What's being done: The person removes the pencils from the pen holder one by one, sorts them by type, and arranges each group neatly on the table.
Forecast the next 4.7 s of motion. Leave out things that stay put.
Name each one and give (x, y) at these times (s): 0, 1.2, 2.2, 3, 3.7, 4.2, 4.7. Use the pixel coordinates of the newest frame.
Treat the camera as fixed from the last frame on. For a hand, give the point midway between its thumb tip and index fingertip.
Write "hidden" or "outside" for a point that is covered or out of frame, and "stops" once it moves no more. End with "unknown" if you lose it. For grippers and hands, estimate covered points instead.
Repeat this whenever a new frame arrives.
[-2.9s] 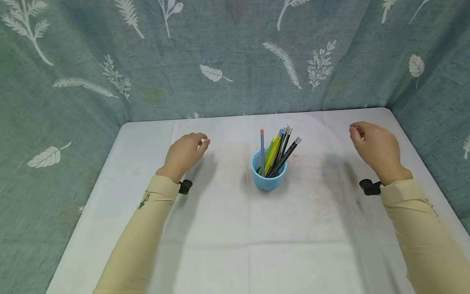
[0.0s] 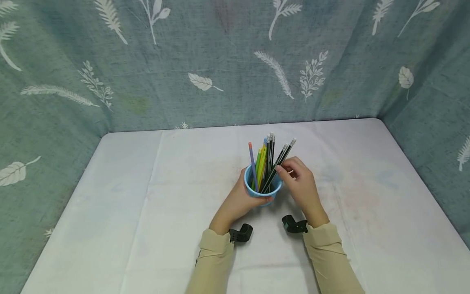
black pencil with silver end: (279, 165) (304, 162) (295, 168) (288, 174) (289, 177) stops
right hand: (268, 167) (295, 151) (284, 161) (278, 169) (279, 172) (280, 171) (279, 167)

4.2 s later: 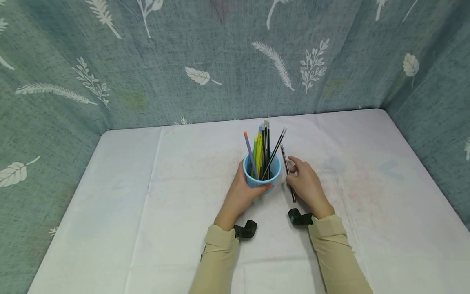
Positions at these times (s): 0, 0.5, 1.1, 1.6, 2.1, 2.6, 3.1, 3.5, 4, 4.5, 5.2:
left hand: (252, 169) (252, 169) (252, 170) (251, 173) (251, 174) (251, 173) (250, 174) (249, 172) (248, 169) (246, 169) (237, 165)
right hand: (280, 166) (279, 162) (279, 156) (274, 154) (267, 156) (257, 163) stops

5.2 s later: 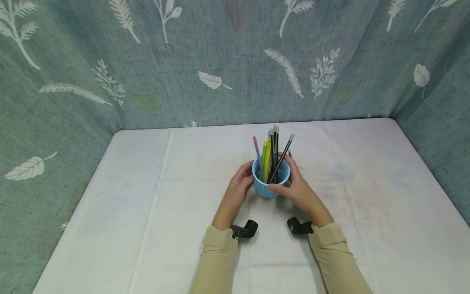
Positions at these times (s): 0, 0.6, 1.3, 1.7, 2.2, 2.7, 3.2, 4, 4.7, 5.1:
purple pencil with orange end: (259, 159) (259, 159) (259, 159) (259, 158) (258, 159) (252, 163) (245, 164) (222, 165) (228, 163) (235, 169)
left hand: (246, 168) (248, 162) (257, 163) (258, 162) (255, 162) (247, 161) (232, 159) (206, 156) (218, 157) (226, 160)

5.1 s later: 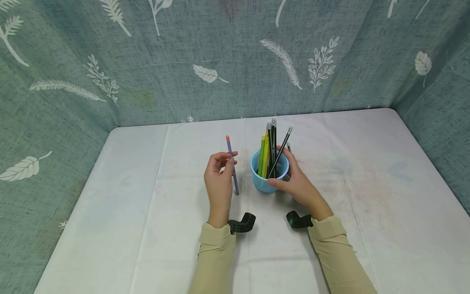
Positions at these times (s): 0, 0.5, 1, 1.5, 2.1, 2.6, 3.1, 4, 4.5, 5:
left hand: (223, 157) (227, 161) (228, 163) (225, 162) (227, 166) (230, 170) (232, 167) (232, 160) (243, 156) (253, 166)

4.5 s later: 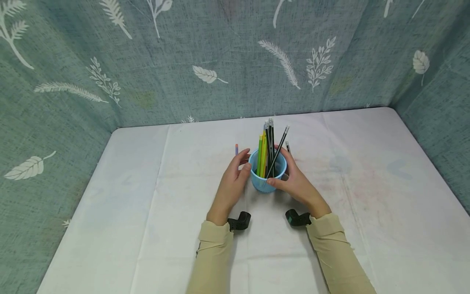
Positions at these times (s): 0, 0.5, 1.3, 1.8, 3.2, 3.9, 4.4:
black pencil with silver end: (278, 152) (278, 152) (277, 152) (276, 152) (291, 152) (303, 147) (306, 145)
left hand: (241, 155) (252, 165) (259, 166) stops
right hand: (262, 161) (263, 159) (264, 154) (263, 156) (279, 150) (290, 146) (293, 143)

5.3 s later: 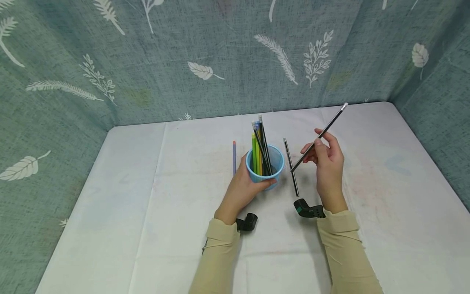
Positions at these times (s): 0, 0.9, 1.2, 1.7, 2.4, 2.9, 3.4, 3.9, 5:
black pencil with silver end: (319, 137) (302, 150) (301, 154) (302, 158) (300, 161) (300, 164) stops
right hand: (306, 135) (290, 147) (291, 151) (292, 154) (291, 158) (291, 160) (291, 161) (292, 159) (287, 151)

